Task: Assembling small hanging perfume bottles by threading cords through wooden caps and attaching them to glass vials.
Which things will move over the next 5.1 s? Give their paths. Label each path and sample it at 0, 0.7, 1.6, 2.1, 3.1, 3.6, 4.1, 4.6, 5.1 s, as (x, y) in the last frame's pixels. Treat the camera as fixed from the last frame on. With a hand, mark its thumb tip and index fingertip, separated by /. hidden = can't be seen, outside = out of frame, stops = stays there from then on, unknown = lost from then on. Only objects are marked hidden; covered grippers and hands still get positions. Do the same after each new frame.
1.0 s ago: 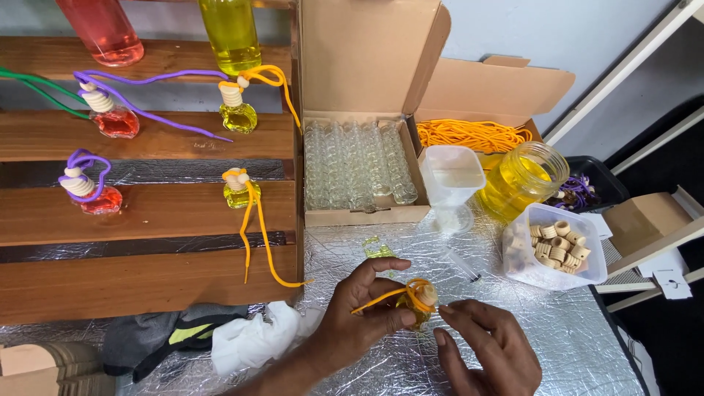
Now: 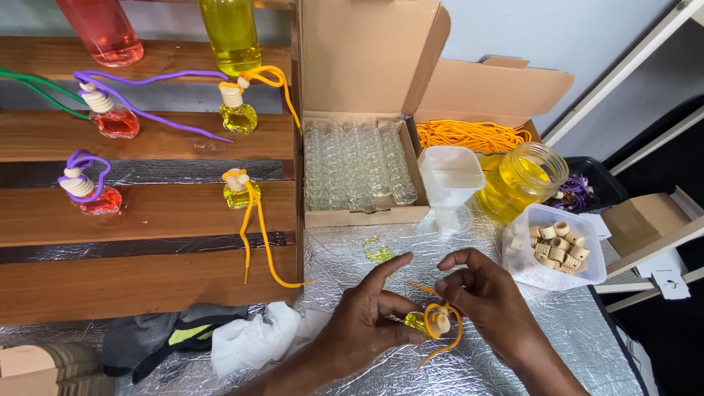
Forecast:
small yellow perfume bottle with wooden cap and orange cord: (426, 321) (414, 303) (418, 318) (416, 312) (414, 321) (406, 311) stops
left hand: (425, 341)/(412, 258) (419, 321)/(410, 267) (415, 326)/(415, 276) (411, 320)/(424, 297) (415, 324)/(424, 310) (411, 322)/(415, 303) (416, 320)/(417, 301) (407, 319)/(413, 303) (411, 314)/(418, 303)
right hand: (438, 286)/(440, 272) (432, 337)/(431, 323) (430, 334)/(419, 304) (453, 316)/(439, 318) (437, 340)/(410, 302) (420, 329)/(405, 307) (420, 329)/(396, 298) (415, 326)/(407, 310) (418, 314)/(415, 305)

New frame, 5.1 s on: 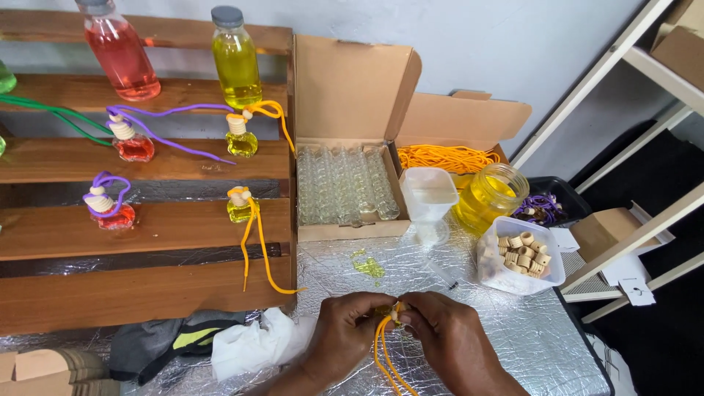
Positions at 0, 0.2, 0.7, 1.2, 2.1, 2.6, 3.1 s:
small yellow perfume bottle with wooden cap and orange cord: (392, 312) (391, 306) (439, 276) (406, 247) stops
crumpled white tissue: (256, 343) (256, 343) (256, 343) (256, 343) (256, 343) (295, 343) (274, 337)
left hand: (395, 315)/(401, 305) (397, 315)/(398, 300) (388, 302)/(401, 317) (344, 266)/(356, 242) (379, 296)/(395, 278) (271, 364)/(285, 337) (247, 370)/(267, 333)
right hand: (401, 314)/(398, 307) (393, 319)/(391, 294) (438, 279)/(439, 263) (412, 253)/(409, 235) (427, 250)/(421, 223) (414, 332)/(401, 321) (288, 353)/(286, 332)

